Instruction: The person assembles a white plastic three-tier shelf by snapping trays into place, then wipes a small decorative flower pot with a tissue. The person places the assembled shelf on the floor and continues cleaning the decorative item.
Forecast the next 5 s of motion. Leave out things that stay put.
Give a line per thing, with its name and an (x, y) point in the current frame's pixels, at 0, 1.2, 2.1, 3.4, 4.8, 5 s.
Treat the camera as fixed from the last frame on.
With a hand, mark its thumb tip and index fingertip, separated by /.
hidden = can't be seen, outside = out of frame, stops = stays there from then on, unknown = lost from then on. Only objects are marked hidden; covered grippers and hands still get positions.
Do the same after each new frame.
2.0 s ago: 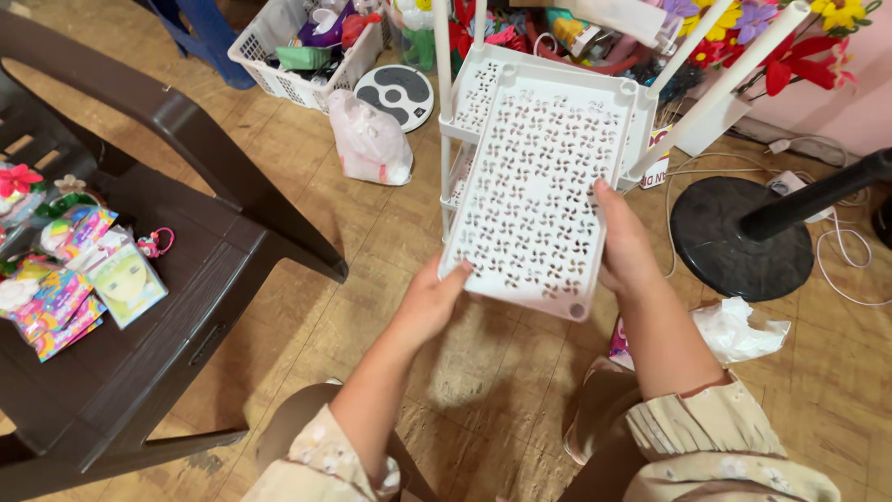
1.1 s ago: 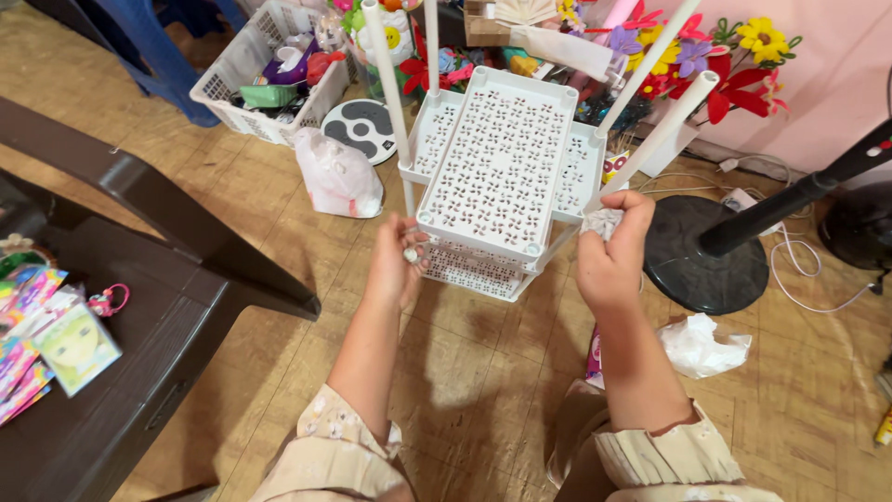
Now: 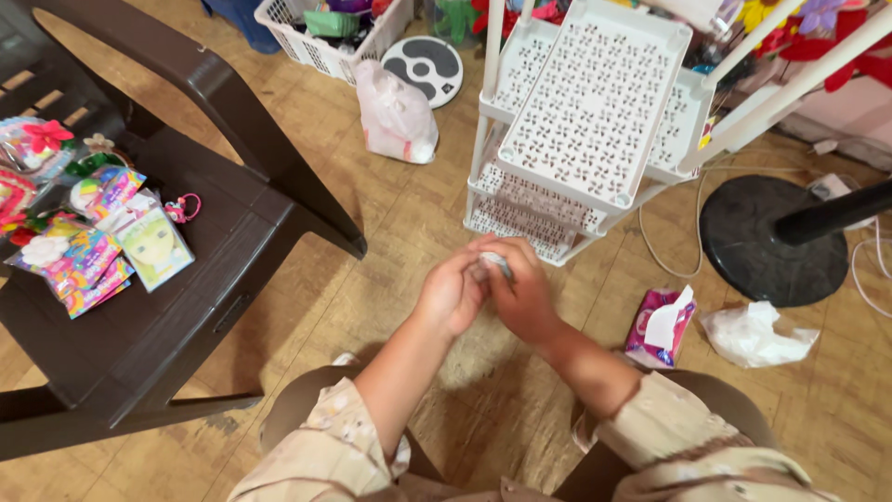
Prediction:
crumpled white tissue: (492, 264) hidden (373, 309) (572, 250) (577, 225) (576, 229)
left hand: (472, 244)/(490, 230) (339, 281)/(348, 267) (282, 306)/(290, 292) (549, 245)/(555, 231) (556, 231)/(548, 193) (554, 233)/(552, 198)
right hand: (487, 260)/(482, 247) (412, 368)/(407, 353) (362, 296)/(359, 298) (577, 251)/(574, 237) (574, 226)/(578, 215) (578, 226)/(579, 220)

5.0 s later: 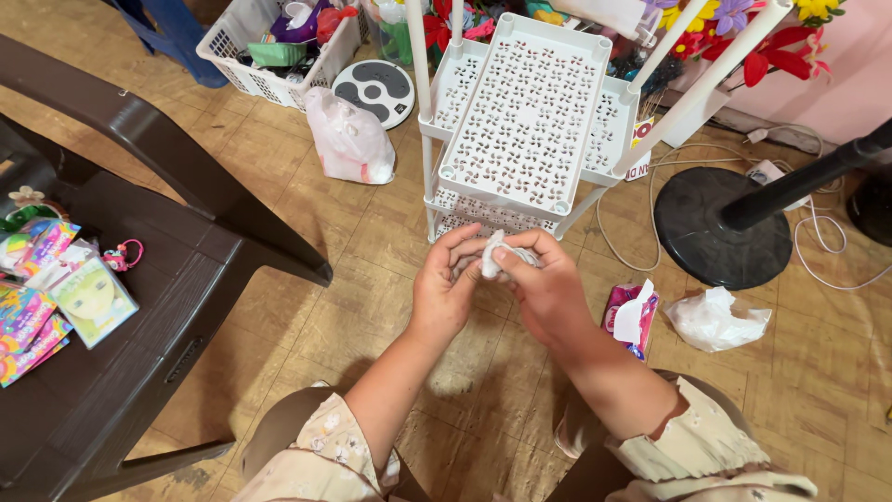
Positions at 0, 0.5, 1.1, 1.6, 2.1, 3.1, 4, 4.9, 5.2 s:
white perforated plastic tray: (527, 114) (527, 114) (527, 114) (527, 114) (527, 114) (527, 114) (527, 114) (527, 114) (554, 88)
crumpled white tissue: (502, 255) (518, 260) (519, 255) (507, 259) (727, 212) hidden hidden hidden hidden
small white plastic cap: hidden hidden (493, 265) (524, 278) (551, 289) (634, 327) (577, 219) (576, 210) hidden
left hand: (483, 260)/(476, 225) (500, 271)/(496, 249) (500, 277)/(482, 232) (487, 269)/(476, 238) (547, 299)/(548, 285) (632, 326)/(636, 323) (555, 221)/(557, 215) (560, 208)/(564, 204) (563, 216)/(565, 209)
right hand: (502, 252)/(504, 245) (515, 256)/(518, 250) (510, 252)/(512, 247) (503, 264)/(507, 249) (733, 230)/(720, 200) (732, 272)/(728, 275) (589, 229)/(575, 205) (594, 222)/(591, 196) (593, 201)/(589, 185)

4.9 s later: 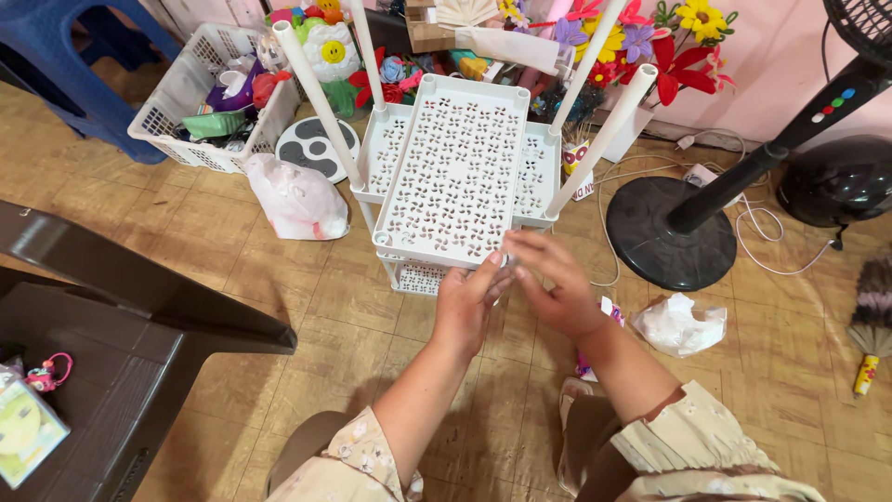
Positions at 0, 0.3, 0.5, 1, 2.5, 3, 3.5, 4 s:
white perforated plastic tray: (454, 170) (452, 167) (444, 146) (437, 37) (444, 32) (455, 29) (443, 46) (444, 59)
white tiered plastic shelf rack: (432, 269) (432, 269) (432, 269) (433, 241) (444, 237) stops
left hand: (491, 257)/(497, 250) (496, 263)/(499, 254) (494, 268)/(488, 246) (350, 195)/(333, 172) outside (282, 109)/(288, 75) (299, 138)/(269, 89) (311, 144)/(329, 149)
right hand: (520, 271)/(512, 250) (525, 244)/(521, 227) (499, 228)/(495, 212) (539, 123)/(522, 101) outside outside outside (580, 9)/outside

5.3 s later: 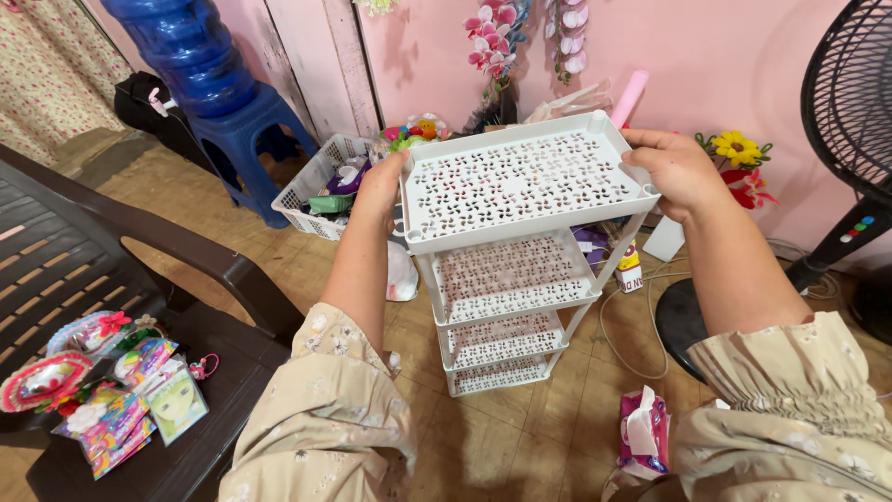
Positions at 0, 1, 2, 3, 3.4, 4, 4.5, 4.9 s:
white perforated plastic tray: (519, 181) (500, 192) (456, 226) (460, 219) (475, 227) (485, 221) (505, 209) (505, 209)
white tiered plastic shelf rack: (509, 297) (523, 319) (499, 337) (508, 330) stops
left hand: (404, 154)/(415, 160) (580, 228)/(583, 213) (514, 285)/(522, 266) (537, 195)/(554, 162) (553, 209)/(569, 172) (561, 208)/(564, 165) (466, 173)/(449, 129) (345, 104)/(300, 22)
right hand: (624, 159)/(611, 139) (630, 219)/(609, 212) (571, 206)/(558, 184) (570, 202)/(567, 182) (693, 73)/(676, 126) (627, 74)/(619, 115) (601, 171)/(627, 198) (616, 163)/(642, 201)

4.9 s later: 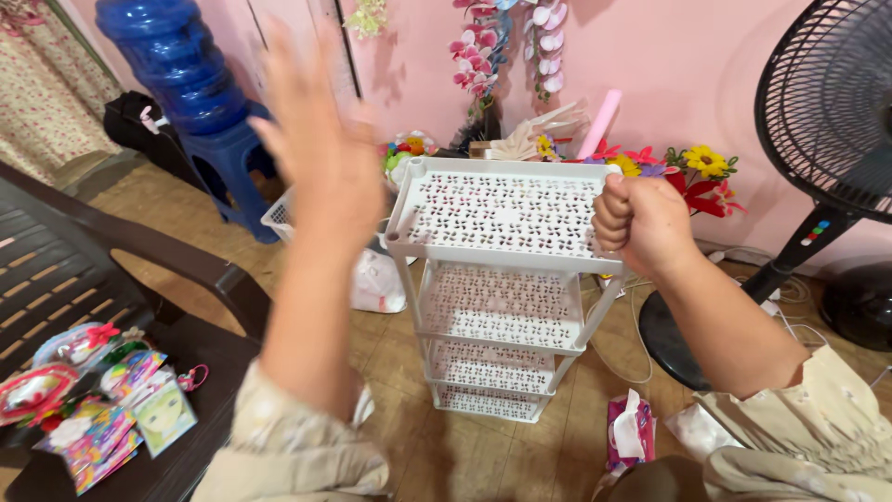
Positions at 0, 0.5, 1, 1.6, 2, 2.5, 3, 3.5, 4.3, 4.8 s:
white perforated plastic tray: (507, 216) (507, 216) (504, 210) (481, 182) (484, 191) (515, 182) (445, 132) (379, 97) (348, 101) (347, 90)
white tiered plastic shelf rack: (499, 318) (499, 318) (502, 306) hidden hidden hidden hidden (379, 309) (425, 290) (425, 314)
left hand: (361, 123)/(322, 50) (447, 138)/(410, 84) (438, 197)/(410, 152) (430, 192)/(404, 142) (439, 223)/(416, 178) (421, 253)/(377, 232) (359, 257)/(355, 283) (365, 252)/(387, 273) (236, 414)/(255, 418) (233, 407)/(252, 390)
right hand: (614, 177)/(640, 213) (608, 187)/(634, 220) (645, 124)/(634, 145) (544, 196)/(534, 137) (550, 233)/(548, 163) (585, 172)/(612, 138) (515, 155)/(512, 118) (420, 308)/(382, 281) (364, 275)/(367, 261) (244, 355)/(248, 363)

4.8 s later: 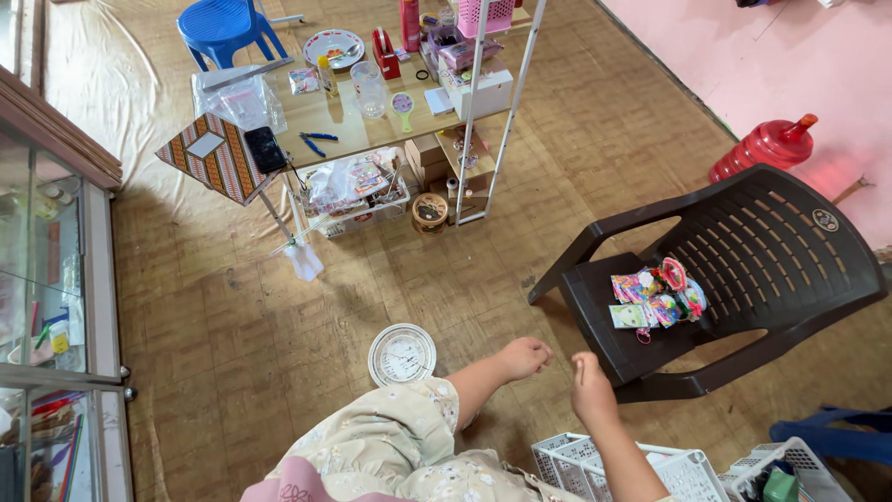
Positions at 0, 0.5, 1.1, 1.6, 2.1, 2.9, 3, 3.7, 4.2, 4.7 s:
left hand: (557, 349)/(561, 355) (565, 308)/(604, 330) (539, 280)/(548, 281) (485, 240)/(488, 237) (463, 217)/(463, 236) (531, 190)/(551, 192) (541, 183)/(562, 192) (590, 194)/(597, 202) (598, 195)/(601, 200) (575, 221)/(574, 199)
right hand: (577, 359)/(575, 357) (547, 368)/(552, 325) (532, 278)/(532, 270) (486, 239)/(502, 252) (479, 218)/(489, 224) (517, 196)/(517, 171) (530, 193)/(536, 169) (619, 231)/(624, 234) (631, 299)/(639, 304) (647, 351)/(675, 373)

